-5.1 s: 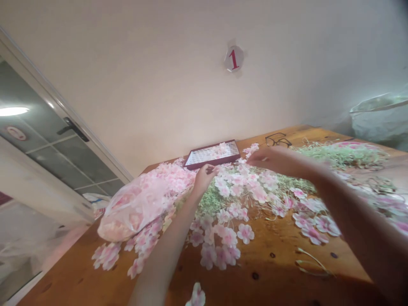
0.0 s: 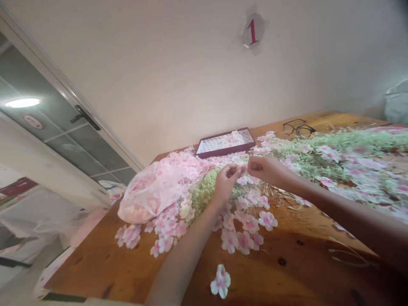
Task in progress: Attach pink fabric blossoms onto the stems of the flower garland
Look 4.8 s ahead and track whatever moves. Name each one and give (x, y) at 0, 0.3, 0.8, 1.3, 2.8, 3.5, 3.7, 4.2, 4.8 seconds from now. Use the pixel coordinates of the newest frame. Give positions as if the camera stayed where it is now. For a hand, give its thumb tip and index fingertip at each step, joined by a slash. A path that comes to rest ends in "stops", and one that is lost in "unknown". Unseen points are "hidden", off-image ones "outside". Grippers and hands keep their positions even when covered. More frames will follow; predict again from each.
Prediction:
pink fabric blossom: (251, 224) (251, 224) (251, 224) (251, 224) (251, 224) (249, 184) (242, 176) stops
left hand: (241, 169)/(240, 169) (244, 170)/(242, 170) (247, 173)/(246, 173) (240, 166)/(243, 170) (237, 201)/(242, 199) (240, 182)/(242, 185) (234, 173)/(235, 176) (231, 164)/(233, 164) (238, 167)/(238, 166)
right hand: (251, 171)/(252, 173) (251, 171)/(255, 173) (251, 173)/(255, 173) (249, 170)/(249, 171) (249, 166)/(253, 171) (250, 166)/(254, 169) (252, 176)/(250, 177) (250, 167)/(253, 169) (250, 160)/(251, 162)

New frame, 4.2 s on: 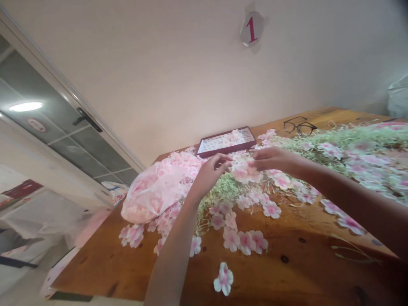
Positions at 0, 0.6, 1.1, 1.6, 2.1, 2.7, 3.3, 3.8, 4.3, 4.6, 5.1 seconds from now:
pink fabric blossom: (242, 172) (244, 173) (246, 172) (244, 171) (244, 169) (241, 162) (244, 161) (244, 164) stops
left hand: (232, 163)/(234, 162) (239, 165)/(239, 164) (241, 171)/(241, 169) (239, 166)/(239, 167) (237, 166)/(239, 164) (234, 161)/(235, 162) (236, 160)/(238, 157) (239, 162)/(238, 160) stops
right hand: (251, 165)/(254, 167) (250, 158)/(252, 160) (252, 156)/(253, 158) (253, 155)/(255, 157) (251, 157)/(254, 159) (247, 161)/(246, 163) (246, 158)/(250, 159) (245, 159)/(249, 161) stops

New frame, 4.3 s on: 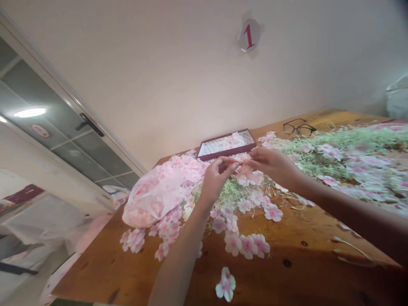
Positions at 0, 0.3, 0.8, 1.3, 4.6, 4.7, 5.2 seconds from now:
left hand: (238, 164)/(238, 163) (239, 165)/(238, 164) (239, 165)/(237, 165) (240, 168)/(238, 167) outside outside outside
right hand: (245, 162)/(248, 164) (245, 163)/(249, 165) (245, 164)/(249, 165) (244, 165)/(248, 168) outside outside (359, 162)/(359, 163)

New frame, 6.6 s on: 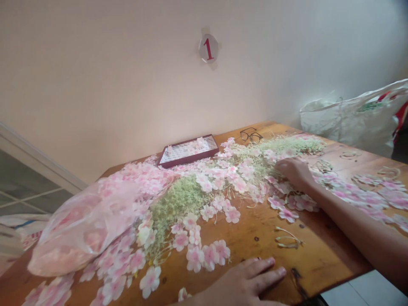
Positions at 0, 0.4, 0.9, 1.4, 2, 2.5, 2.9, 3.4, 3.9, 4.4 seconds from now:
bare green forked stem: hidden hidden (248, 219) (249, 238) stops
green stem with pink blossoms: hidden hidden hidden hidden hidden hidden (240, 184) (226, 210) (225, 213) (223, 216)
left hand: outside outside outside outside outside outside (264, 288)/(281, 282) (212, 207)/(213, 200) (213, 208)/(214, 209) (214, 211)/(215, 212)
right hand: (278, 160)/(278, 162) (281, 157)/(281, 156) (249, 206)/(246, 205) (254, 166)/(248, 165) (246, 159)/(252, 159) (250, 165)/(252, 168) (247, 169)/(252, 172) (232, 191)/(230, 194) (242, 163)/(240, 164) (219, 162)/(221, 161)

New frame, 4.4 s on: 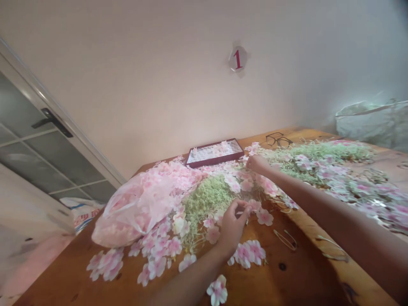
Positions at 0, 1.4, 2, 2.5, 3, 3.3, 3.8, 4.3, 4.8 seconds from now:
right hand: (246, 163)/(248, 162) (254, 203)/(258, 204) (258, 192)/(260, 191) (257, 212)/(258, 213) (259, 209)/(259, 208) (256, 209)/(256, 210) (255, 207)/(256, 208) stops

